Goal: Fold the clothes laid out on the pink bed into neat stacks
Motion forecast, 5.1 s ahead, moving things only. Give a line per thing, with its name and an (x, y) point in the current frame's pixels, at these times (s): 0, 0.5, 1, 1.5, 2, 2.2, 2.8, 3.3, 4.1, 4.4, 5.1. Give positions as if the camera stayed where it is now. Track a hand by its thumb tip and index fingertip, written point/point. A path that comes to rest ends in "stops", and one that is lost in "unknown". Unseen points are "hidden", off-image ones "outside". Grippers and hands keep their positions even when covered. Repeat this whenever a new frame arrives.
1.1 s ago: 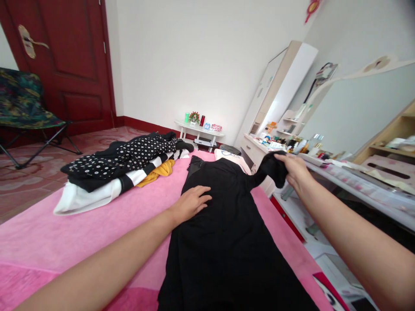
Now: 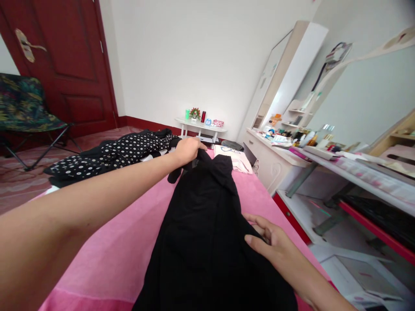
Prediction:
black long-sleeved top: (204, 229) (196, 219) (200, 210) (202, 219) (199, 234) (196, 229) (198, 221) (196, 220) (202, 223) (200, 227) (196, 235)
left hand: (196, 149)/(206, 149) (177, 140)/(184, 142) (210, 191)/(206, 173) (208, 190)/(204, 175) (205, 209)/(203, 189) (198, 239)/(200, 207) (160, 180)/(156, 172) (149, 175)/(157, 169) (186, 245)/(204, 243) (183, 241)/(209, 226) (193, 256)/(207, 230)
right hand: (244, 234)/(240, 214) (200, 262)/(195, 233) (212, 172)/(209, 165) (203, 166)/(205, 163) (205, 191)/(209, 181) (201, 237)/(204, 211) (206, 180)/(205, 175) (211, 183)/(210, 178) (225, 175)/(219, 177) (216, 189)/(213, 179) (227, 243)/(218, 239)

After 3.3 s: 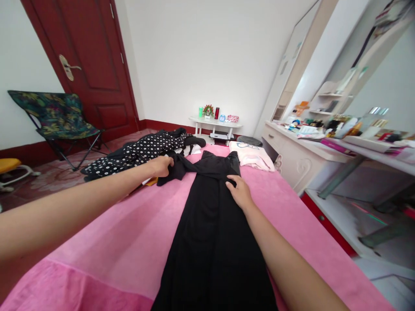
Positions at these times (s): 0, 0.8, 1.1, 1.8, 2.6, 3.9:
black long-sleeved top: (214, 220) (220, 225) (218, 228) (214, 239) (216, 218) (213, 230)
left hand: (166, 174)/(173, 167) (204, 249)/(224, 248) (201, 243)/(228, 229) (212, 261)/(226, 234) (206, 181)/(208, 175) (202, 178)/(202, 175)
right hand: (228, 181)/(227, 176) (243, 173)/(237, 175) (234, 188)/(230, 177) (251, 252)/(239, 246) (231, 180)/(230, 176) (209, 211)/(204, 192)

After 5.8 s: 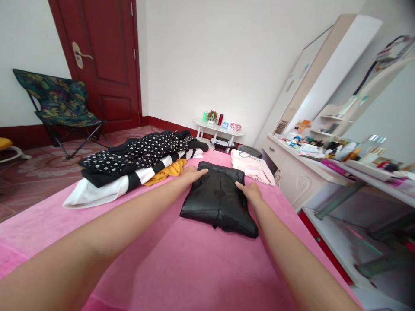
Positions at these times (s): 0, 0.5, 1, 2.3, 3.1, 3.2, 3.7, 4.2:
black long-sleeved top: (220, 199) (242, 148) (217, 202) (212, 195) (214, 194) (215, 196) (215, 194) (212, 195)
left hand: (207, 173)/(198, 172) (211, 149)/(212, 131) (203, 179)/(213, 175) (189, 184)/(186, 180) (190, 185)/(191, 181) (190, 185)/(191, 182) (195, 182)/(194, 180) (188, 177)/(189, 181)
right hand: (236, 184)/(243, 183) (264, 163)/(267, 151) (249, 186)/(244, 174) (235, 193)/(237, 189) (194, 181)/(196, 181) (196, 181)/(196, 182) (200, 180)/(198, 180) (208, 178)/(206, 178)

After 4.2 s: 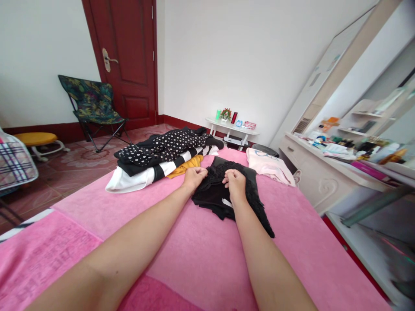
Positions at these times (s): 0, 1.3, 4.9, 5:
black long-sleeved top: (230, 190) (231, 190) (265, 161) (265, 162)
left hand: (207, 171)/(208, 175) (212, 173)/(212, 174) (219, 176)/(219, 170) (219, 177)/(219, 170)
right hand: (227, 173)/(224, 173) (220, 176)/(218, 176) (286, 161)/(288, 158) (285, 164)/(288, 162)

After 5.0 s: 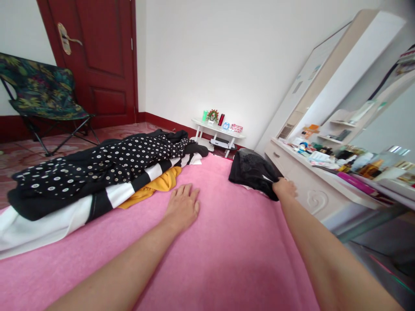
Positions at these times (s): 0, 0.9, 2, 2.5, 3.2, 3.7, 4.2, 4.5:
black long-sleeved top: (254, 174) (262, 177) stops
black polka-dot garment: (107, 162) (107, 162) (120, 157) (150, 242) (149, 228) (234, 275) (223, 266) (213, 248)
left hand: (198, 200)/(199, 189) (199, 203)/(198, 191) (120, 149)/(109, 139) outside (185, 219)/(182, 200) outside/(249, 270) (195, 212)/(194, 197) (164, 188)/(163, 185)
right hand: (276, 177)/(279, 175) (229, 204)/(234, 195) (225, 215)/(232, 204) (268, 211)/(254, 203) (204, 229)/(208, 212) unknown

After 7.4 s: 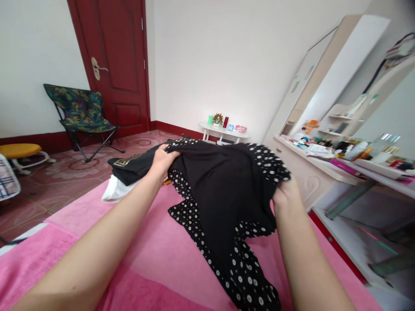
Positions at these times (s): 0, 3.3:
black polka-dot garment: (220, 194) (222, 171)
left hand: (183, 152)/(178, 147) (202, 197)/(212, 191)
right hand: (260, 163)/(252, 168) (219, 219)/(217, 201)

